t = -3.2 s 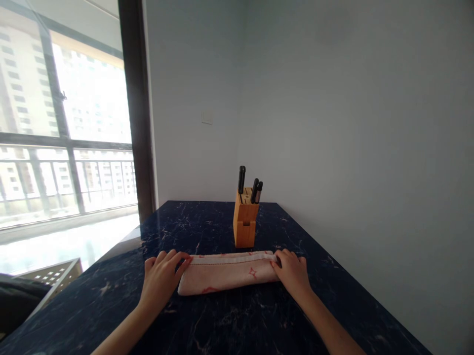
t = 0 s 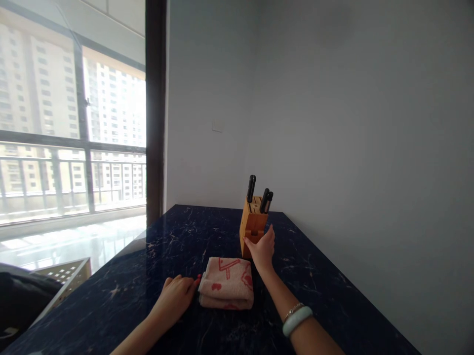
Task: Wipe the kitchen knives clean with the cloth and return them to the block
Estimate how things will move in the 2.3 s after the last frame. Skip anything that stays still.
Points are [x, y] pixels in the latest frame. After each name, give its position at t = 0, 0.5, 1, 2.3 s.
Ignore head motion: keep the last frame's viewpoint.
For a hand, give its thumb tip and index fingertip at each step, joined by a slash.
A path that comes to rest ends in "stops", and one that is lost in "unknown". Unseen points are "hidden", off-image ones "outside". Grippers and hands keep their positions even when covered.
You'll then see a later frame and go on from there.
pink patterned cloth: [227, 282] [227, 282] [227, 282] [284, 272]
wooden knife block with knives: [253, 228] [258, 227] [278, 228] [278, 227]
right hand: [247, 237]/[273, 225] [251, 234]/[271, 223] [270, 235]/[291, 224] [301, 267]/[304, 275]

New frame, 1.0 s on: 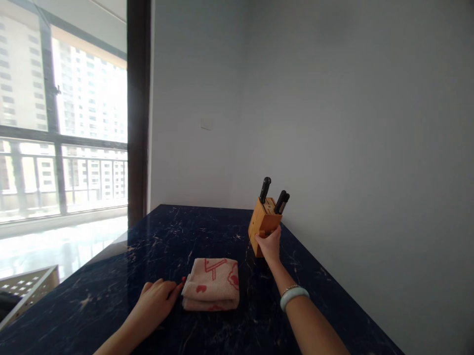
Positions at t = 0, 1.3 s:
pink patterned cloth: [212, 283] [269, 270]
right hand: [257, 233]/[277, 222] [286, 263]/[288, 271]

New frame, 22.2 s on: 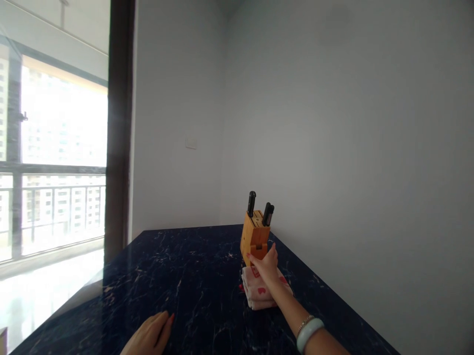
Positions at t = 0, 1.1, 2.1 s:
wooden knife block with knives: [256, 239] [189, 258] [152, 261]
left hand: [172, 322]/[174, 317] [160, 313]/[162, 326] [132, 326]/[129, 295]
right hand: [252, 253]/[274, 243] [181, 281]/[203, 253] [137, 287]/[172, 251]

